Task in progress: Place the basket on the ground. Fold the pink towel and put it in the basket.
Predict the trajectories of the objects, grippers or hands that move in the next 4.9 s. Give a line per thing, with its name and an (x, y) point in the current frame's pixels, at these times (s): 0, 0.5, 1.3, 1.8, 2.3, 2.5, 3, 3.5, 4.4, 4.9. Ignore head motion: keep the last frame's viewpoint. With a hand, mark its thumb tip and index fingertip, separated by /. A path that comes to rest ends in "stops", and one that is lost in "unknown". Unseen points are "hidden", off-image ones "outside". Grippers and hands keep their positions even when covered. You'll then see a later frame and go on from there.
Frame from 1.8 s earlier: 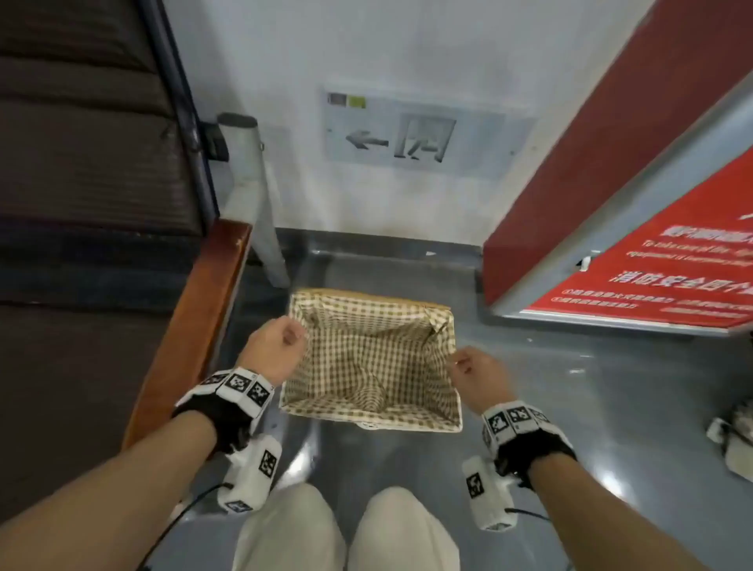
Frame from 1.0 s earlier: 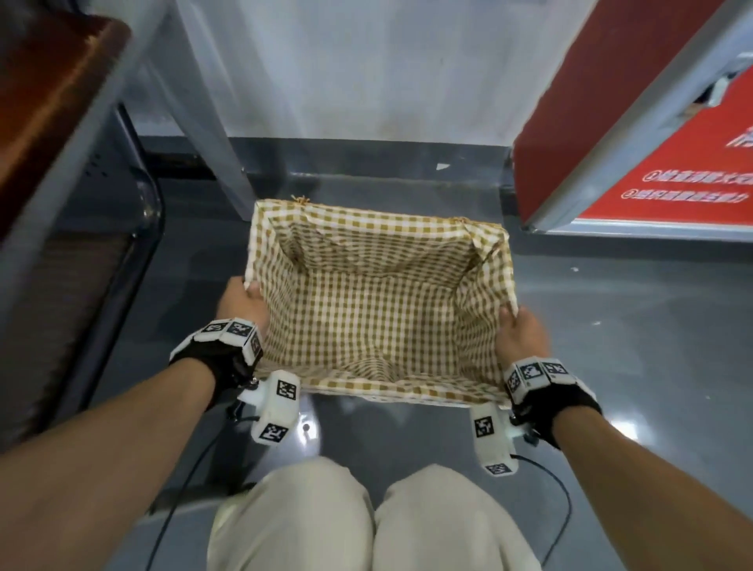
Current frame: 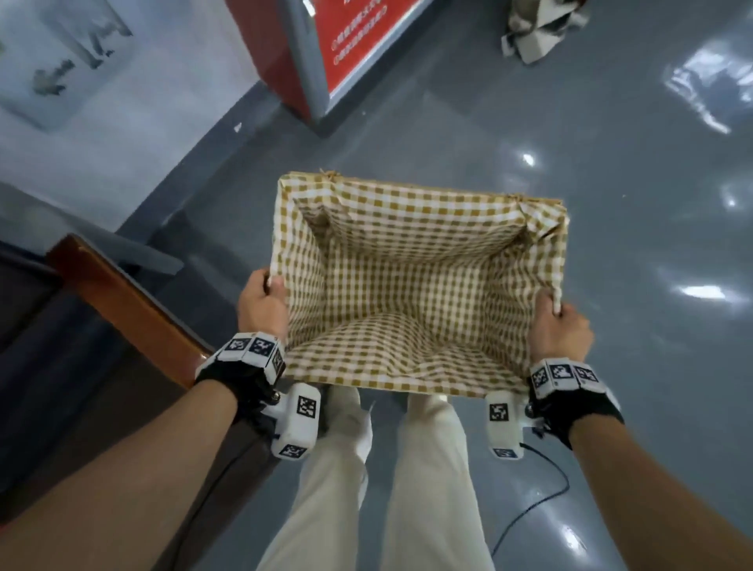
checkered fabric-lined basket: (414, 286) (490, 428) outside (399, 501) (378, 517) (378, 517) (378, 517) hidden hidden hidden
left hand: (274, 274)/(280, 275) (371, 370)/(368, 364) (310, 503)/(313, 484) (342, 448)/(345, 438) (317, 481)/(326, 469) (241, 534)/(253, 527) outside outside outside outside
right hand: (548, 291)/(539, 320) (610, 485)/(585, 505) outside (461, 563)/outside (437, 568)/(451, 562) (369, 564)/(372, 552) outside outside outside outside

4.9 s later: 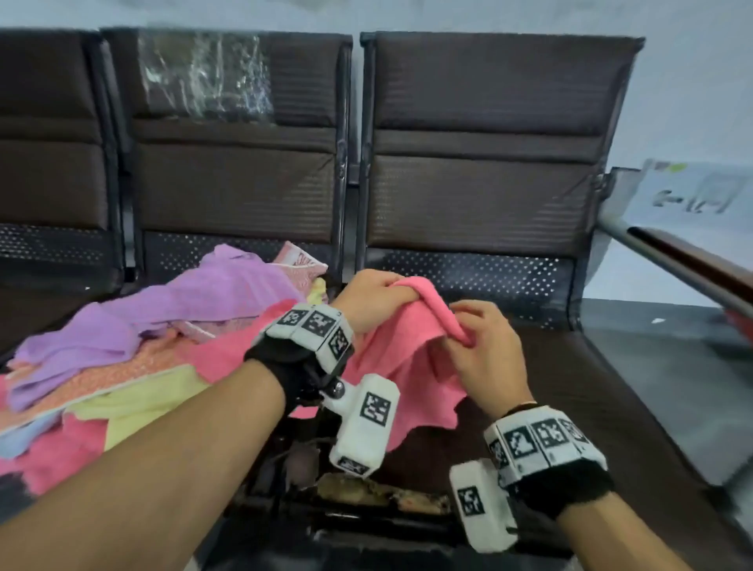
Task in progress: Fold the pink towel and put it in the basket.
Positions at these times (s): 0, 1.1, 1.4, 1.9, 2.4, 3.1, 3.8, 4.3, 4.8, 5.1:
pink towel: (400, 353) (418, 373) (416, 378) (421, 384) (419, 389) (414, 395) (399, 382) (396, 390) (392, 399) (371, 392)
left hand: (413, 292)/(417, 301) (412, 373)/(404, 353) (401, 362)/(387, 372) (366, 375)/(340, 365) (389, 324)/(382, 336) (390, 347)/(375, 357) (381, 333)/(389, 323) (393, 338)/(401, 339) (379, 345)/(390, 340) (315, 315)/(328, 316)
right hand: (432, 335)/(434, 321) (453, 294)/(439, 295) (470, 303)/(457, 314) (527, 297)/(526, 328) (473, 330)/(472, 323) (471, 375)/(465, 379) (427, 350)/(417, 323) (399, 336)/(409, 351) (399, 362)/(421, 365) (422, 407)/(444, 403)

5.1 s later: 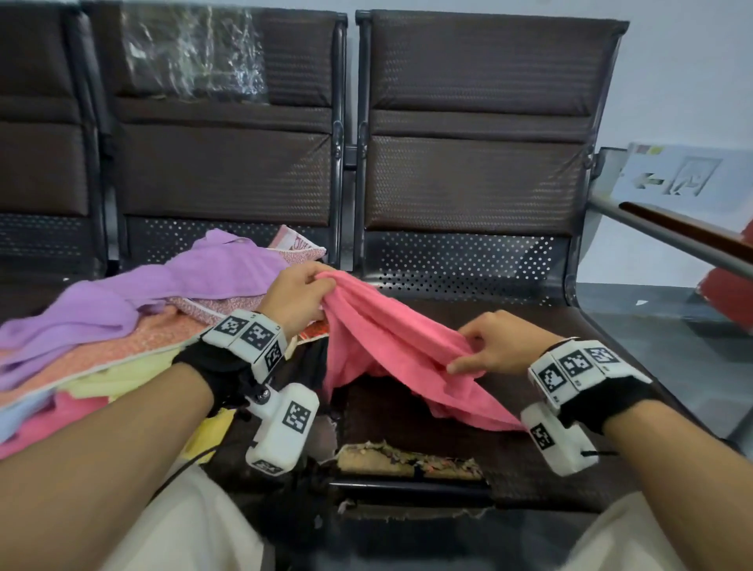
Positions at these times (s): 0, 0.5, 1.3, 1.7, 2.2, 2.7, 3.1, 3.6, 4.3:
pink towel: (400, 347) (385, 369) (399, 363) (430, 269) (433, 349) (428, 388) (427, 395) (424, 392) (422, 384)
left hand: (330, 281)/(345, 280) (280, 268)/(299, 281) (301, 279)/(304, 278) (251, 96)/(261, 94) (347, 212)/(348, 210) (380, 270)/(393, 269) (406, 280)/(416, 281) (398, 288)/(411, 288) (374, 268)/(393, 269)
right hand: (444, 371)/(465, 366) (489, 369)/(492, 331) (536, 300)/(532, 302) (652, 90)/(644, 100) (553, 240)/(550, 237) (465, 296)/(457, 296) (412, 300)/(416, 297) (420, 314)/(434, 299) (468, 291)/(463, 291)

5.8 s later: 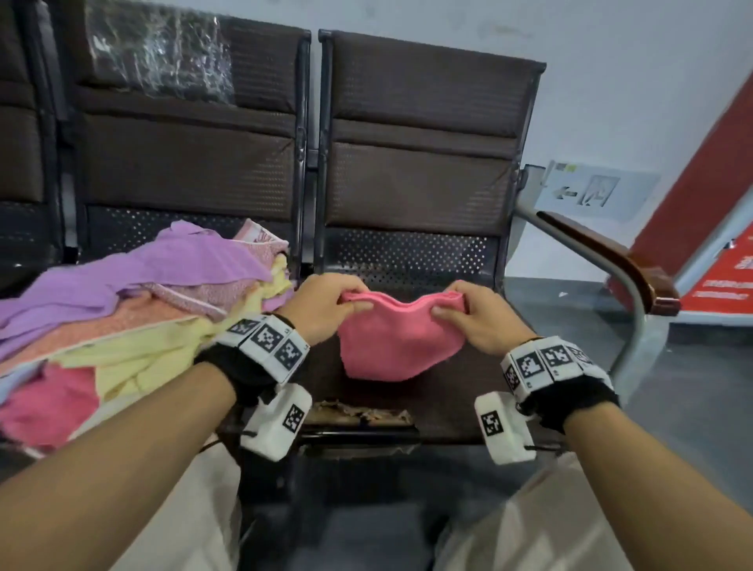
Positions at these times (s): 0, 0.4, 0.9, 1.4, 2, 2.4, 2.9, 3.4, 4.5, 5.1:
pink towel: (400, 336) (406, 383) (401, 372) (399, 361) (395, 364) (390, 360) (381, 364) (377, 353) (693, 522) outside
left hand: (371, 307)/(369, 307) (373, 353)/(372, 357) (375, 327)/(374, 312) (396, 394)/(388, 370) (366, 361)/(368, 356) (356, 352)/(356, 349) (352, 366)/(363, 341) (385, 357)/(385, 340) (667, 487)/(650, 471) outside
right hand: (432, 311)/(439, 309) (437, 356)/(440, 356) (441, 347)/(440, 330) (437, 386)/(433, 380) (431, 373)/(425, 350) (416, 352)/(420, 349) (398, 340)/(409, 350) (398, 336)/(397, 285) (744, 507)/outside outside

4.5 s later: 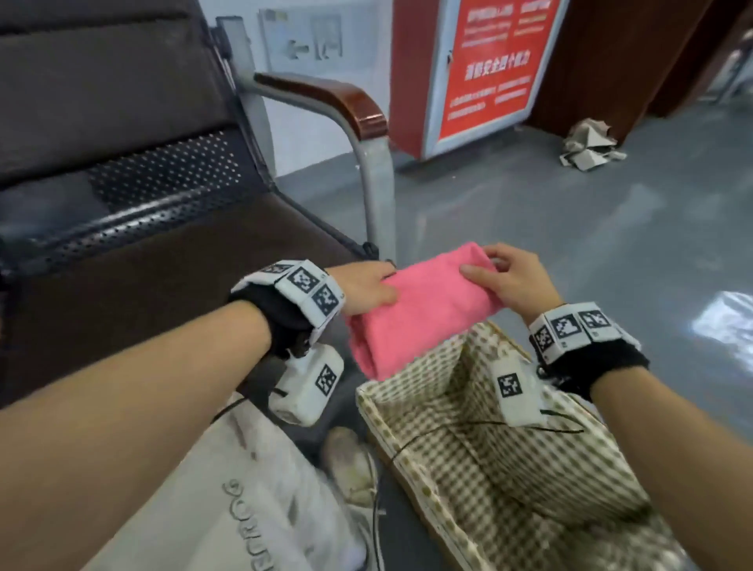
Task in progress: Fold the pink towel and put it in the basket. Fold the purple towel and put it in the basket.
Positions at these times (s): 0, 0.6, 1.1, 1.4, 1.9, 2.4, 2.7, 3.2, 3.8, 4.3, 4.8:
pink towel: (424, 308) (427, 416) (432, 430) (432, 430) hidden hidden hidden hidden hidden hidden hidden
purple towel: outside outside outside outside outside outside outside outside outside outside (29, 312)
left hand: (400, 291)/(394, 285) (408, 406)/(408, 400) (398, 353)/(402, 361) (234, 270)/(246, 268) outside outside outside outside outside (13, 351)/outside outside
right hand: (460, 272)/(466, 262) (451, 391)/(448, 382) (434, 366)/(427, 364) (313, 281)/(314, 281) outside outside outside outside outside (73, 153)/(51, 170) outside

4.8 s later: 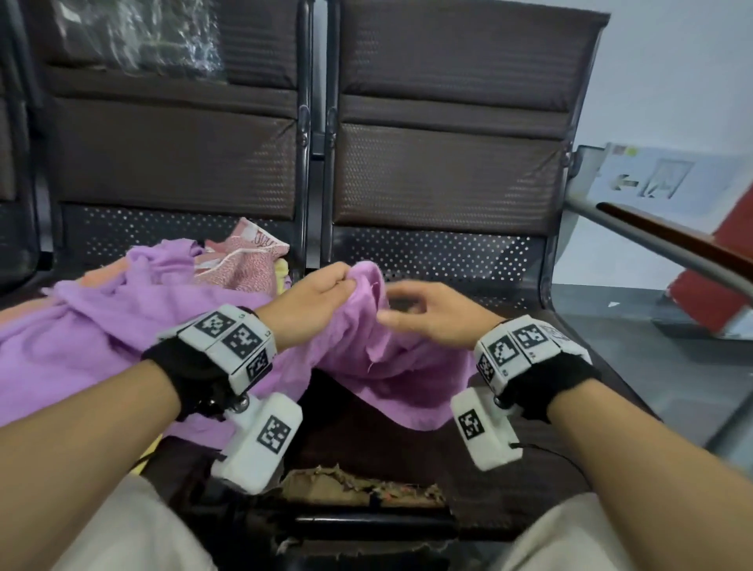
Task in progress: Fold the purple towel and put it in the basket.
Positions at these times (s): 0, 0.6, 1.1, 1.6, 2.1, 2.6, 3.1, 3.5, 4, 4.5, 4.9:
purple towel: (347, 341) (404, 345) (376, 372) (354, 365) (340, 355) (337, 349) (342, 357) (343, 360) (329, 361) (288, 376) (315, 407)
left hand: (355, 276)/(354, 296) (336, 336)/(332, 346) (327, 313)/(318, 331) (324, 302)/(301, 323) (335, 266)/(347, 269) (316, 273)/(328, 271) (347, 282)/(352, 278) (360, 316)/(355, 278) (302, 296)/(336, 270) (238, 291)/(269, 297) (268, 342)/(271, 332)
right hand: (373, 312)/(370, 302) (536, 238)/(516, 251) (412, 370)/(419, 352) (431, 392)/(426, 387) (411, 264)/(398, 264) (386, 287)/(392, 292) (357, 292)/(356, 293) (358, 289)/(357, 291) (371, 354)/(402, 346) (425, 389)/(439, 375) (460, 383)/(461, 379)

